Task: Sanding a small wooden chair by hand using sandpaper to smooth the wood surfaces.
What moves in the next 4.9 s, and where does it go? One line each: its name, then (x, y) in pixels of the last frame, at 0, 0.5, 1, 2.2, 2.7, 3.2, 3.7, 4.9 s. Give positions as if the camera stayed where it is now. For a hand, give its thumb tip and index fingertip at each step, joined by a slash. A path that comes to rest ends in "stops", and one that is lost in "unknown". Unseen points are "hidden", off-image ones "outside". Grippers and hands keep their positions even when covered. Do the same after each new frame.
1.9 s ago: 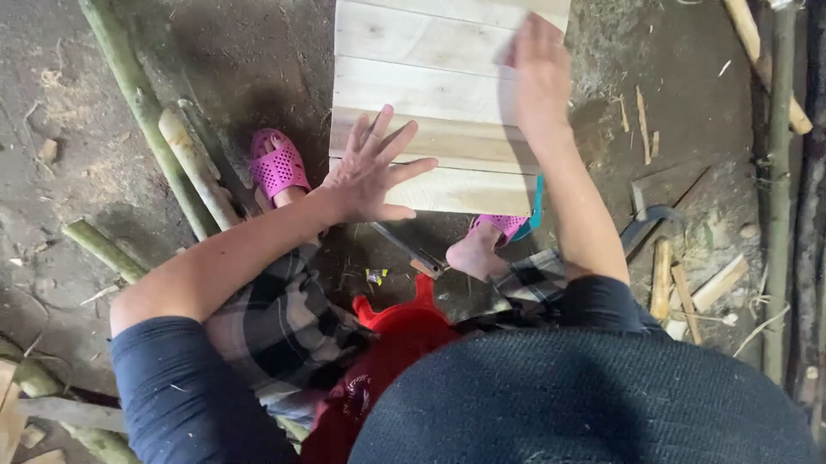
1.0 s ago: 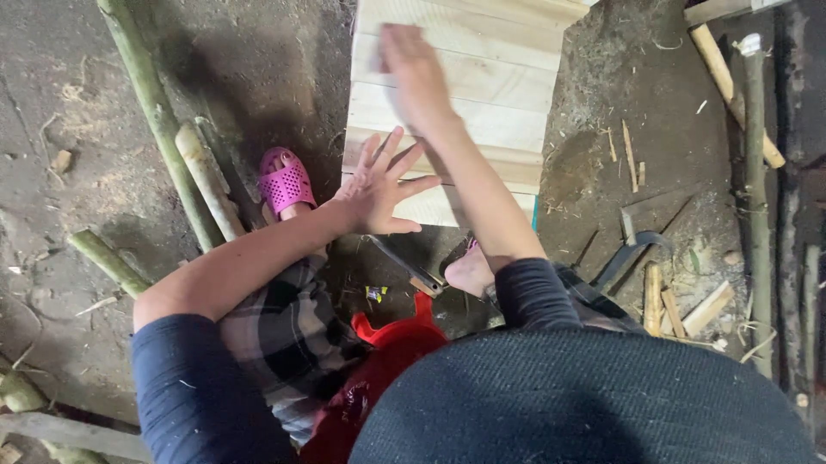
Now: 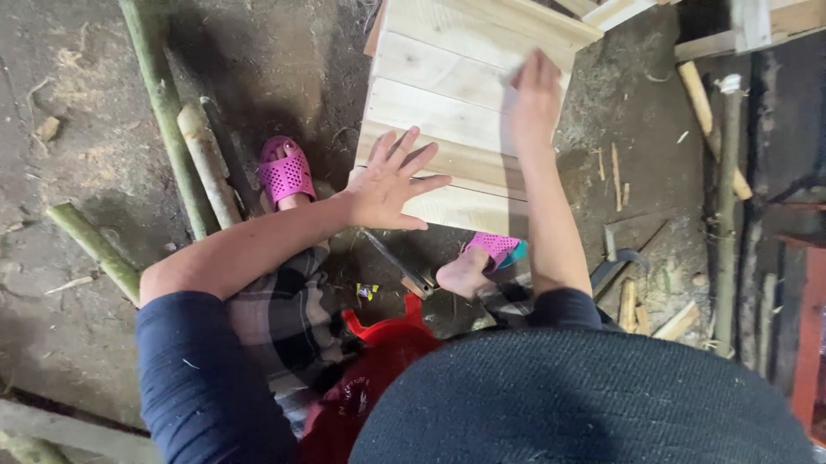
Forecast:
small piece of sandpaper: (519, 77) (546, 68) (505, 213) (507, 225) (499, 104) (436, 244) (456, 128) (516, 75)
left hand: (424, 227)/(447, 176) (427, 226)/(451, 180) (423, 216)/(450, 171) (439, 158)/(417, 118) (430, 164)/(406, 118) (413, 159)/(405, 121) (405, 154)/(403, 119) (419, 157)/(399, 121)
right hand: (521, 81)/(534, 51) (550, 71)/(549, 49) (507, 231)/(497, 212) (526, 236)/(506, 230) (507, 93)/(499, 92) (448, 249)/(424, 229) (473, 125)/(471, 139) (524, 81)/(519, 51)

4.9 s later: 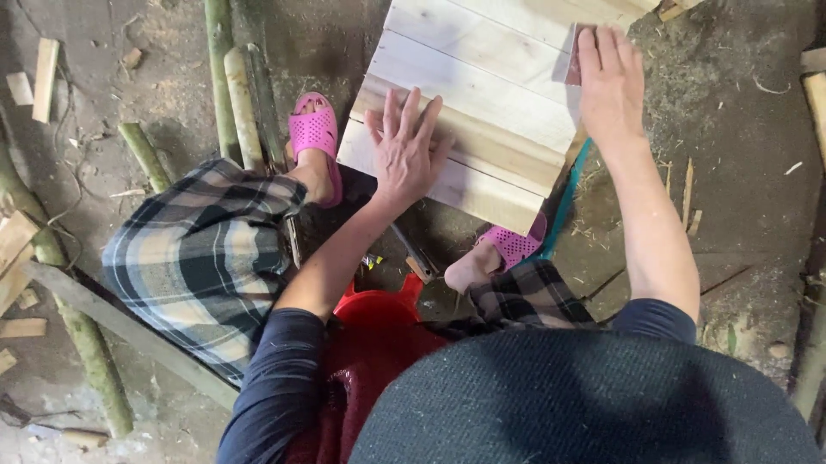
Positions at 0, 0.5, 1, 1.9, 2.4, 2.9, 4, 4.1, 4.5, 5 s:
small piece of sandpaper: (576, 57) (512, 147) (489, 197) (530, 161) (491, 178) hidden (465, 171) (501, 80) (448, 181) (493, 82)
left hand: (453, 137)/(437, 97) (465, 147)/(442, 97) (460, 146)/(441, 96) (467, 141)/(449, 94) (461, 140)/(445, 94) (459, 136)/(446, 92) (440, 123)/(440, 96) (440, 123)/(442, 98) (441, 123)/(444, 106) (431, 127)/(435, 108)
right hand: (584, 64)/(582, 29) (525, 138)/(522, 187) (503, 198)/(495, 172) (547, 176)/(533, 162) (504, 179)/(506, 151) unknown

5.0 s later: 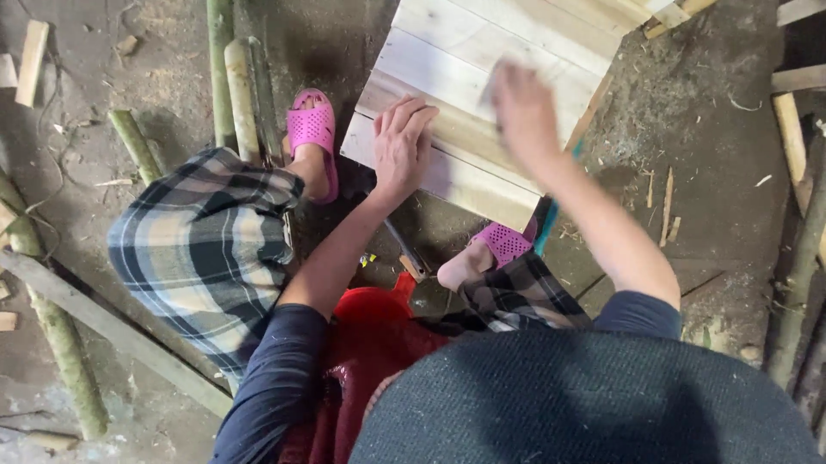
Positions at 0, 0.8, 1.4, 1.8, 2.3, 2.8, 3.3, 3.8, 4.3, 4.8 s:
small piece of sandpaper: (492, 88) (433, 173) (487, 138) (505, 6) (410, 158) (521, 199) (530, 199) (450, 172) (463, 161) (440, 135)
left hand: (429, 129)/(434, 110) (414, 113)/(391, 72) (410, 60)/(381, 50) (421, 64)/(402, 39) (423, 61)/(416, 37) (423, 63)/(415, 35) (424, 65)/(415, 37) (428, 62)/(420, 42) (425, 63)/(414, 43) (422, 64)/(412, 49)
right hand: (508, 95)/(494, 82) (439, 175)/(435, 175) (493, 154)/(495, 123) outside/(506, 5) (423, 199)/(415, 163) (510, 207)/(525, 182) (523, 196)/(537, 174) (438, 194)/(435, 175) (471, 174)/(476, 144) (455, 142)/(460, 112)

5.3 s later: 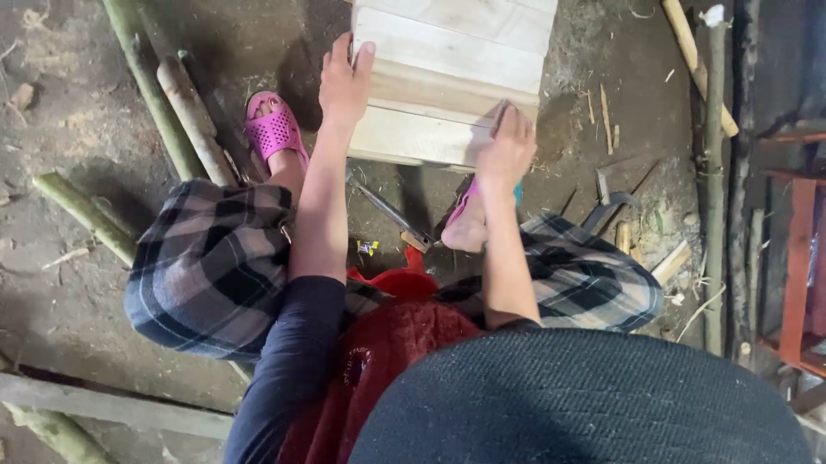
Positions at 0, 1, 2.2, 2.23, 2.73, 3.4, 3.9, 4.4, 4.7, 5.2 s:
small piece of sandpaper: (498, 117) (469, 94) (500, 66) (507, 63) (378, 97) (388, 97) (397, 97) (376, 164) (365, 198) hidden
left hand: (367, 48)/(346, 35) (359, 45)/(343, 29) (354, 50)/(342, 28) (355, 52)/(345, 27) (352, 54)/(351, 27) (353, 51)/(346, 27) (358, 52)/(350, 29) (345, 47)/(346, 30) (349, 45)/(345, 26) (356, 62)/(335, 34)
right hand: (496, 127)/(498, 108) (462, 90)/(466, 63) (501, 65)/(506, 30) (511, 61)/(517, 30) (385, 114)/(383, 81) (375, 43)/(374, 9) (406, 121)/(397, 89) unknown

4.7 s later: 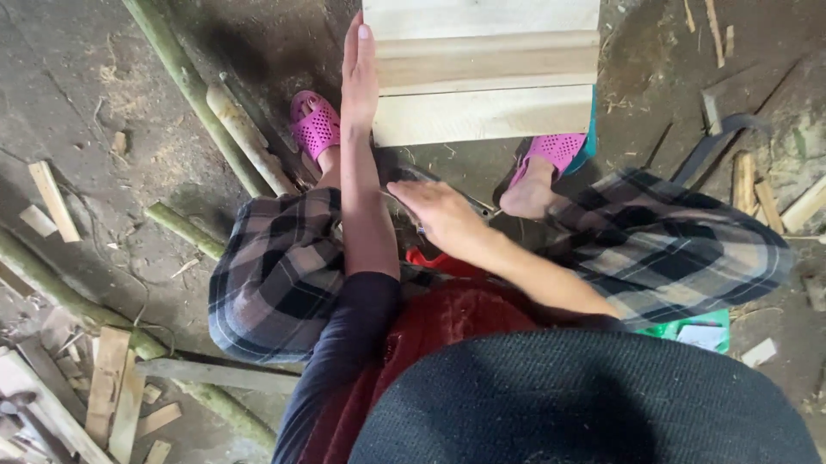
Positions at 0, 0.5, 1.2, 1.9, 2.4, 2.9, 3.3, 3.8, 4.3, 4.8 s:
small piece of sandpaper: (398, 200) hidden hidden (481, 22) (467, 128) outside (493, 119) outside (526, 135) (435, 124)
left hand: (362, 36)/(359, 12) (374, 51)/(351, 24) (380, 46)/(336, 27) (392, 47)/(342, 28) (393, 46)/(342, 25) (387, 46)/(338, 24) (385, 39)/(334, 22) (377, 41)/(329, 21) (385, 36)/(337, 20) (381, 38)/(340, 20)
right hand: (406, 192)/(402, 177) (391, 3)/outside outside (487, 41)/(476, 3) (476, 143)/(456, 110) outside (499, 144)/(482, 114) outside (527, 165)/(516, 149) (434, 159)/(427, 121)

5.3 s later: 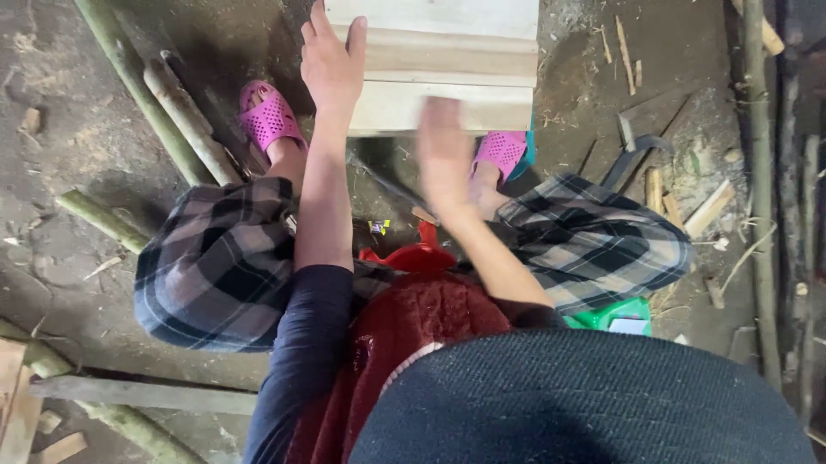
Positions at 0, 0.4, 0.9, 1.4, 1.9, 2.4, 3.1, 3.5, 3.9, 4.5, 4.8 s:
small piece of sandpaper: (439, 110) (517, 137) outside (528, 70) outside (520, 40) outside outside outside outside hidden
left hand: (361, 22)/(318, 1) (373, 34)/outside (391, 44)/outside (416, 54)/outside (422, 56)/outside (409, 59)/outside (410, 48)/outside (409, 44)/outside (407, 44)/outside (405, 48)/outside (400, 47)/outside
right hand: (435, 147)/(428, 106) (521, 149)/(513, 126) outside (532, 87)/(529, 73) outside (532, 53)/(520, 38) outside outside outside outside outside

